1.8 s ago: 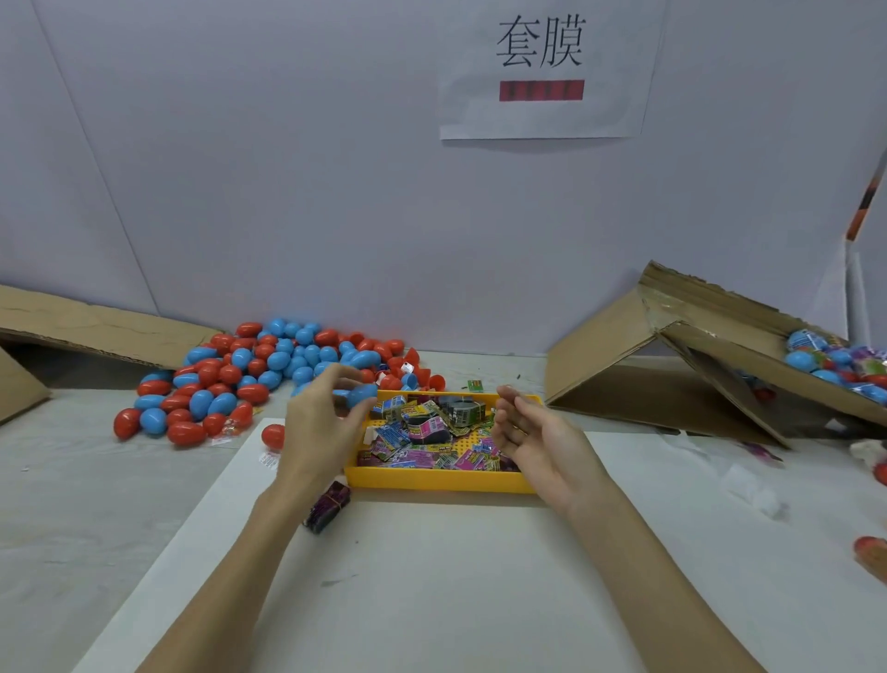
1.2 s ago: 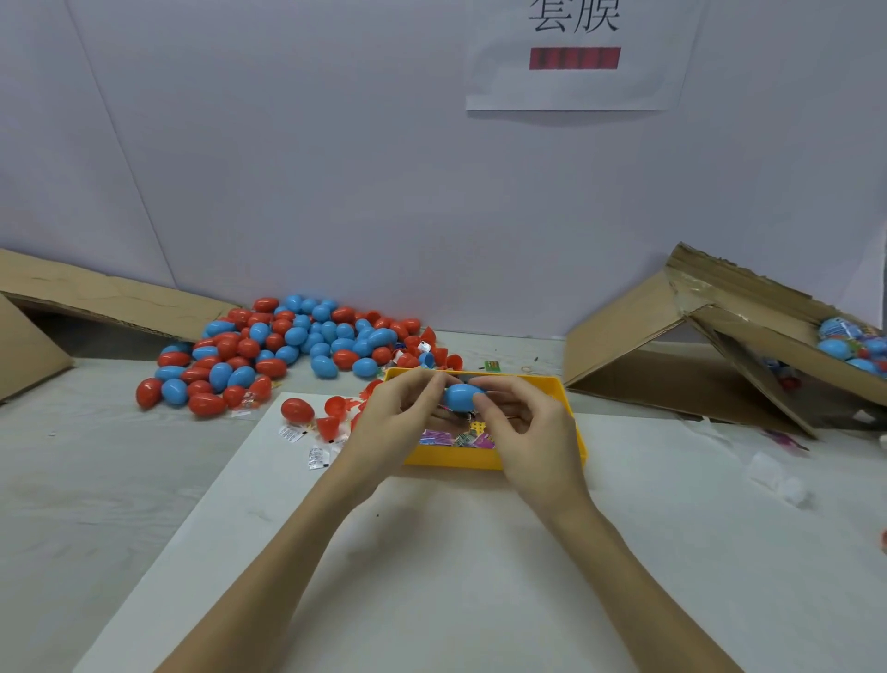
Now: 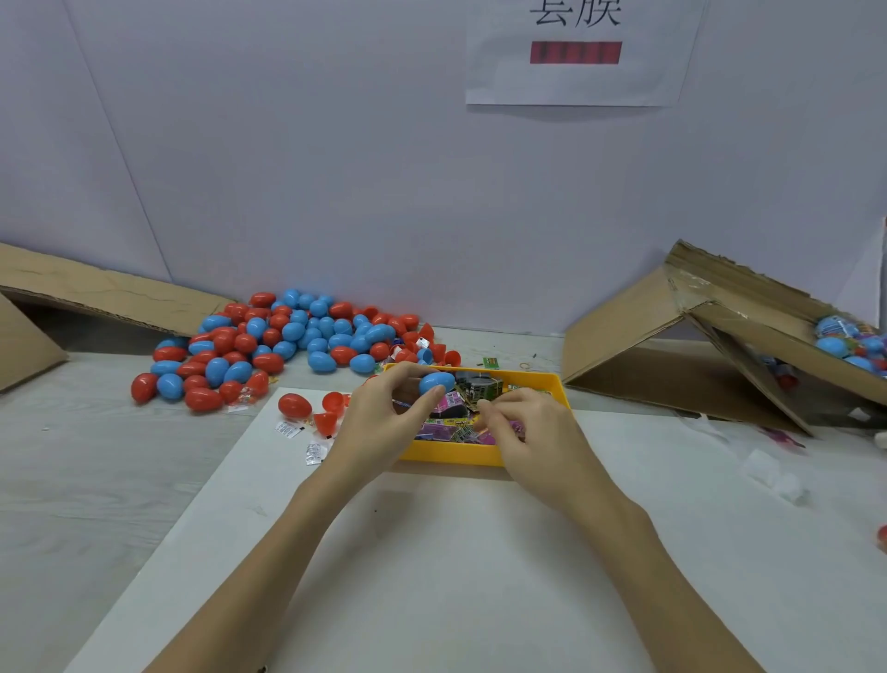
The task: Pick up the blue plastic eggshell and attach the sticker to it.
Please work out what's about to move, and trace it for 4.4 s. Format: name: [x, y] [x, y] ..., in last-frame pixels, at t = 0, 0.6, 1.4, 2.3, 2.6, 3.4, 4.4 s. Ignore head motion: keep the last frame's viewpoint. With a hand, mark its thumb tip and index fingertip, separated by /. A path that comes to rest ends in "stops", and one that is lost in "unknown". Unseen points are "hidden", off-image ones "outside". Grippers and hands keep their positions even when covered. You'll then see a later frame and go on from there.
blue plastic egg: [437, 383] [431, 387] [439, 400] [470, 396] stops
purple printed sticker sleeve: hidden hidden [472, 414] [501, 397] [494, 395] [497, 393] [482, 379]
left hand: [441, 384]/[435, 366] [438, 385]/[457, 381] [459, 419]/[468, 399] [474, 405]/[471, 381] [473, 402]/[468, 382] [473, 398]/[468, 381] [471, 395]/[476, 370]
right hand: [483, 401]/[476, 424] [524, 369]/[489, 392] [479, 413]/[478, 410] [508, 381]/[510, 391] [505, 381]/[503, 391] [506, 378]/[501, 392] [498, 382]/[491, 374]

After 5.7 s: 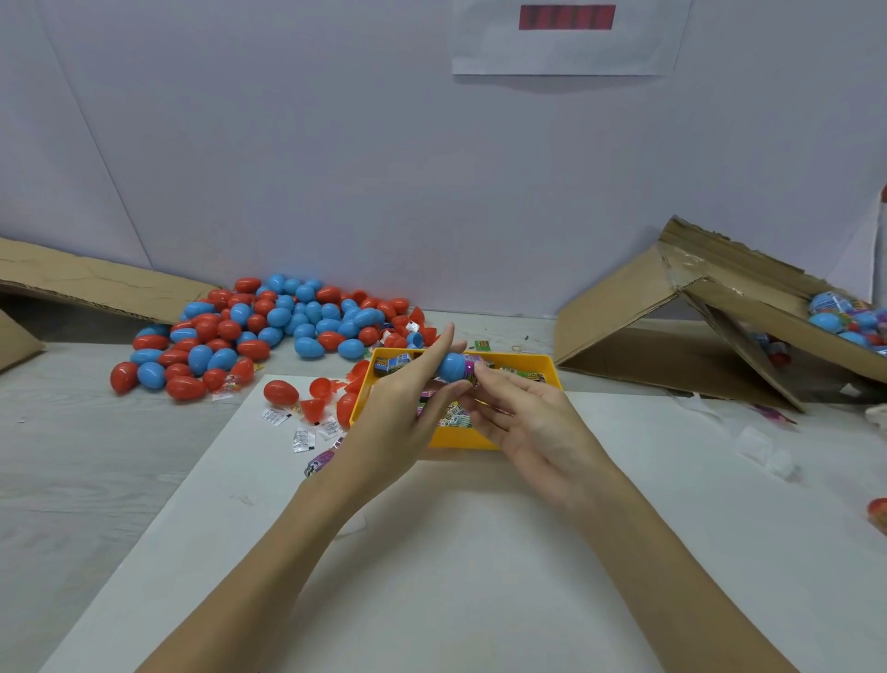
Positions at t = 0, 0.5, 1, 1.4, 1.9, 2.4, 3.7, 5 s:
blue plastic egg: [455, 368] [459, 358] [456, 359] [454, 359] [457, 368] [463, 371] [467, 370] [475, 371]
purple printed sticker sleeve: [471, 368] [470, 372] [464, 376] [461, 374] [460, 382] [464, 385] [468, 382] [475, 372]
left hand: [461, 386]/[452, 317] [455, 365]/[468, 334] [446, 358]/[465, 336] [444, 362]/[458, 332] [443, 362]/[457, 345] [448, 363]/[463, 345] [456, 359]/[481, 345] [456, 358]/[460, 337]
right hand: [475, 367]/[458, 368] [472, 359]/[441, 370] [461, 362]/[430, 382] [457, 362]/[431, 384] [457, 361]/[423, 381] [462, 363]/[432, 379] [474, 354]/[449, 361] [460, 375]/[477, 339]

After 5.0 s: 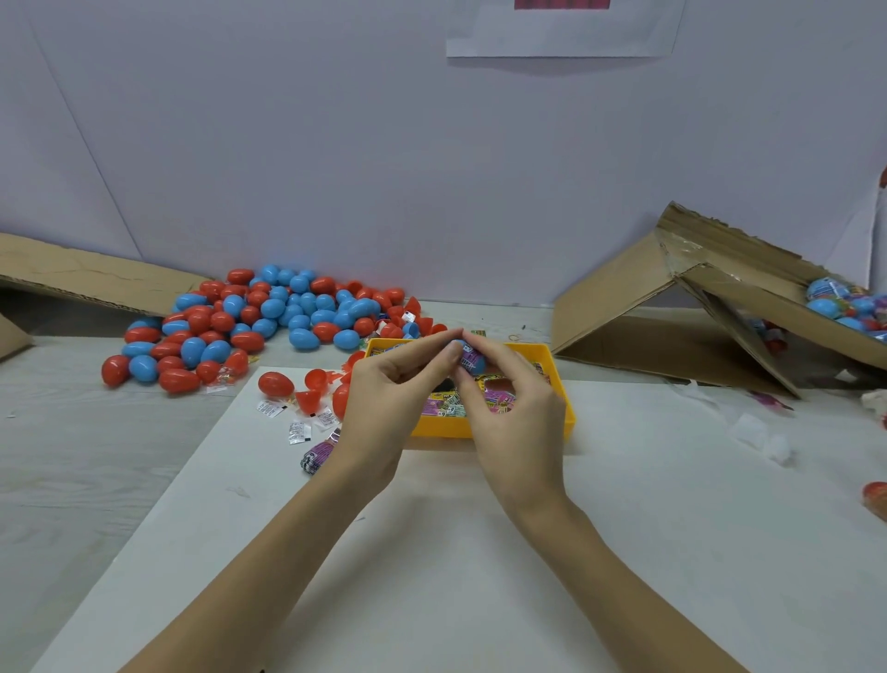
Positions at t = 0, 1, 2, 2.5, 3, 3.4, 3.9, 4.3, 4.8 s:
blue plastic egg: [471, 359] [460, 366] [448, 381] [446, 392] [439, 389] [439, 400] [434, 399] [432, 398] [440, 398]
purple printed sticker sleeve: [471, 361] [457, 373] [447, 386] [444, 396] [436, 394] [439, 404] [434, 403] [431, 402] [447, 395]
left hand: [452, 347]/[456, 326] [449, 350]/[466, 333] [445, 360]/[460, 341] [443, 371]/[461, 358] [438, 364]/[459, 353] [444, 377]/[462, 366] [437, 376]/[462, 362] [435, 376]/[456, 363] [447, 368]/[467, 363]
right hand: [457, 364]/[474, 327] [464, 356]/[452, 351] [462, 383]/[464, 374] [460, 396]/[465, 393] [455, 390]/[457, 383] [457, 400]/[457, 397] [452, 401]/[455, 395] [448, 401]/[450, 393] [450, 387]/[452, 383]

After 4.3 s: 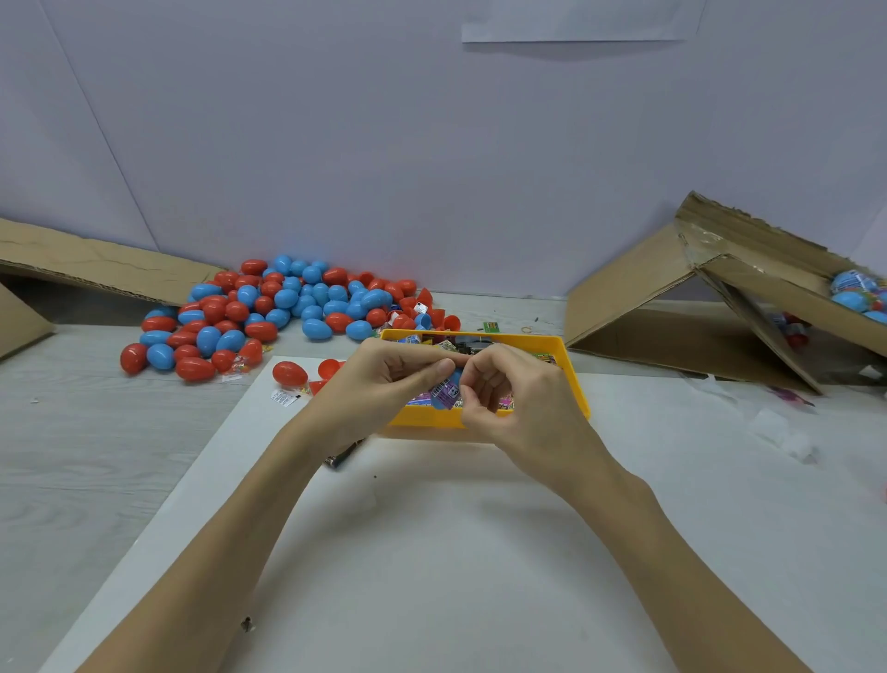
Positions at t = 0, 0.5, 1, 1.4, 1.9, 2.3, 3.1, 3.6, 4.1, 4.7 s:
blue plastic egg: [446, 389] [454, 389] [467, 358] [476, 360] [479, 342] [470, 360] [482, 369] [478, 360] [465, 342] [463, 349]
purple printed sticker sleeve: [445, 393] [461, 386] [463, 358] [472, 360] [477, 347] [470, 360] [482, 363] [482, 363] [468, 337] [466, 341]
left hand: [449, 367]/[471, 353] [462, 359]/[482, 354] [473, 385]/[470, 324] [477, 385]/[477, 321] [478, 360]/[485, 311] [465, 342]/[480, 328] [478, 364]/[487, 342] [482, 377]/[486, 341] [460, 334]/[470, 315] [454, 338]/[465, 318]
right hand: [462, 392]/[465, 384] [464, 378]/[466, 374] [482, 353]/[478, 341] [493, 349]/[483, 351] [504, 337]/[487, 323] [484, 351]/[472, 334] [491, 353]/[479, 345] [488, 348]/[469, 350] [485, 333]/[458, 341] [478, 343]/[452, 346]

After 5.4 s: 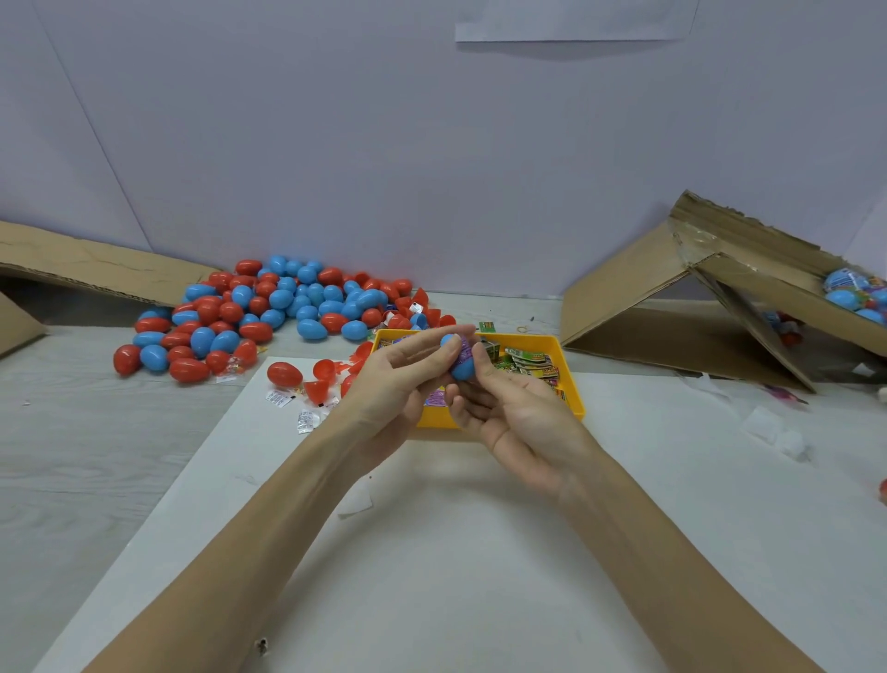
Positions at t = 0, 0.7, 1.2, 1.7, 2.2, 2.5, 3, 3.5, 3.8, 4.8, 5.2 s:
blue plastic egg: [459, 358] [462, 361] [461, 363] [470, 355] [465, 358] [460, 377] [464, 407] [465, 408] [462, 413] [461, 355] [457, 360]
purple printed sticker sleeve: [462, 351] [465, 342] [425, 334] [451, 329] [449, 326] [451, 344] [462, 368] [463, 361] [469, 366] [477, 347] [471, 353]
left hand: [456, 341]/[472, 328] [450, 334]/[463, 329] [410, 313]/[428, 320] [446, 329]/[448, 329] [451, 330]/[457, 327] [463, 356]/[464, 344] [483, 393]/[481, 363] [486, 394]/[476, 362] [485, 400]/[456, 346] [456, 351]/[465, 341] [450, 331]/[459, 358]
right hand: [469, 347]/[440, 361] [476, 350]/[445, 361] [465, 360]/[453, 355] [457, 363]/[481, 342] [475, 353]/[477, 351] [499, 336]/[491, 337] [477, 357]/[477, 349] [486, 343]/[478, 332] [479, 359]/[478, 356] [487, 351]/[484, 339] [482, 356]/[478, 340]

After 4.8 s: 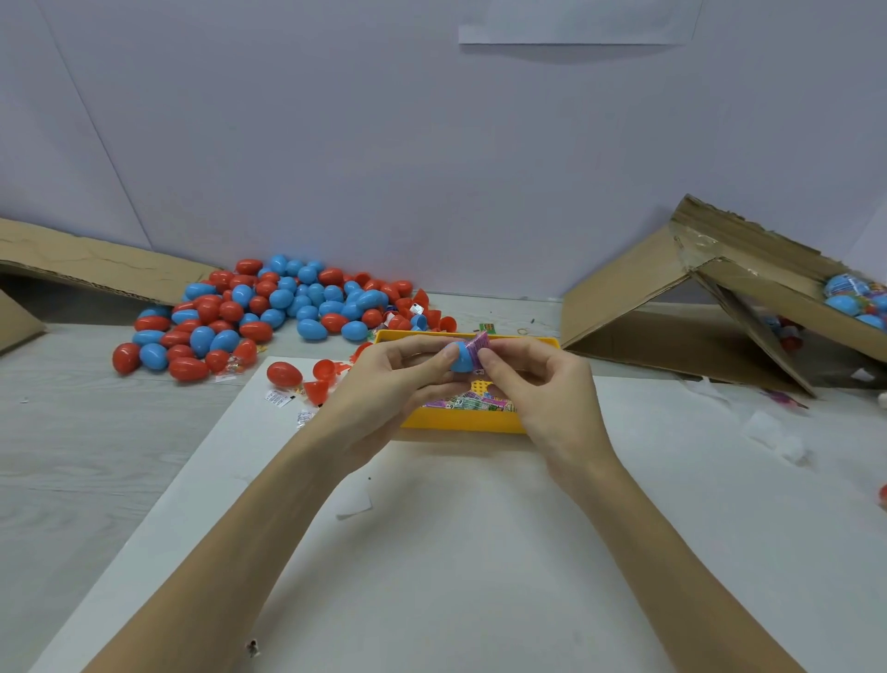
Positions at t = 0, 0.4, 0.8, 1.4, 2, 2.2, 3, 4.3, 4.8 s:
blue plastic egg: [462, 357] [458, 361] [457, 364] [462, 361] [457, 360] [459, 354] [465, 351] [477, 370] [474, 366]
purple printed sticker sleeve: [478, 348] [472, 354] [471, 356] [477, 359] [480, 352] [479, 352] [462, 362] [478, 379] [478, 375]
left hand: [457, 352]/[466, 343] [451, 332]/[460, 360] [452, 333]/[462, 364] [455, 353]/[464, 334] [457, 355]/[463, 340] [460, 348]/[463, 331] [468, 368]/[471, 319] [464, 360]/[482, 339] [472, 360]/[484, 336]
right hand: [488, 352]/[485, 341] [483, 358]/[479, 341] [485, 354]/[480, 340] [488, 355]/[485, 343] [477, 357]/[476, 346] [478, 357]/[472, 346] [475, 353]/[458, 355] [472, 352]/[445, 367] [481, 343]/[445, 358]

